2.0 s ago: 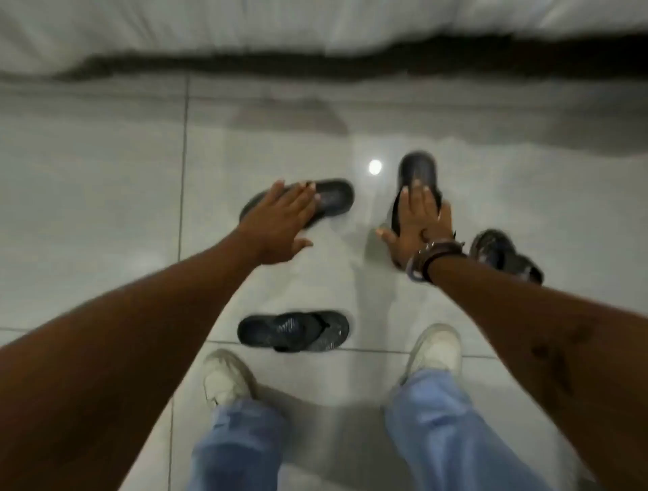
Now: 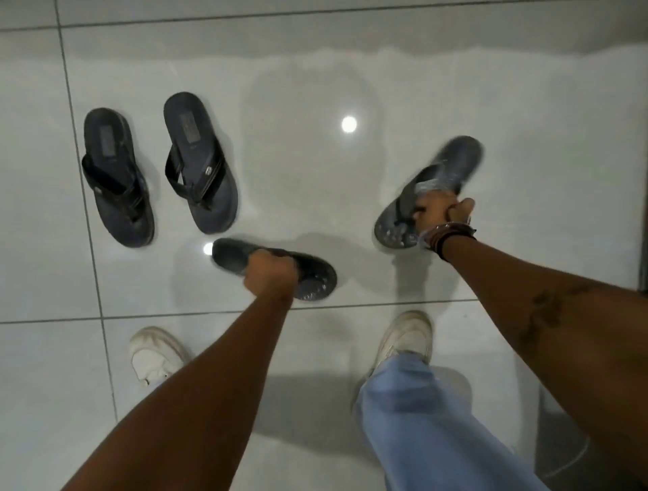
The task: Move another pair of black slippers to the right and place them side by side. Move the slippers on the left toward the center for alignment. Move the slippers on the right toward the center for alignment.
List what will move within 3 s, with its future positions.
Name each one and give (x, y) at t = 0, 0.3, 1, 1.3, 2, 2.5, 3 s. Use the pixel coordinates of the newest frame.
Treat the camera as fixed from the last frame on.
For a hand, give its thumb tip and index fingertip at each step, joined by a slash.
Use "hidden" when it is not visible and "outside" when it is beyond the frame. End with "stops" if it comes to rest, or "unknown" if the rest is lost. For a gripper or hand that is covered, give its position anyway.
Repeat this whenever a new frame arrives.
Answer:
black flip-flop with grey label: (118, 177) (118, 177) (106, 179) (124, 174) (3, 91) (38, 113) (38, 113)
black flip-flop with grey label: (200, 162) (200, 162) (200, 162) (202, 163) (96, 100) stops
black textured flip-flop: (275, 268) (350, 195) (334, 169) (334, 169) (334, 169) (334, 169) (347, 191)
black textured flip-flop: (428, 192) (395, 194) (401, 167) (401, 167) (401, 167) (401, 167) (399, 195)
left hand: (285, 261)/(276, 261) (361, 208)/(360, 206) (161, 157)/(133, 167) (172, 163)/(167, 164) (49, 92)/(36, 83) (174, 129)/(147, 98) (271, 214)/(233, 147)
right hand: (433, 186)/(427, 203) (414, 218)/(408, 216) (255, 178)/(260, 137) (253, 189)/(249, 131) (251, 191)/(254, 124) (244, 165)/(260, 123) (364, 187)/(372, 197)

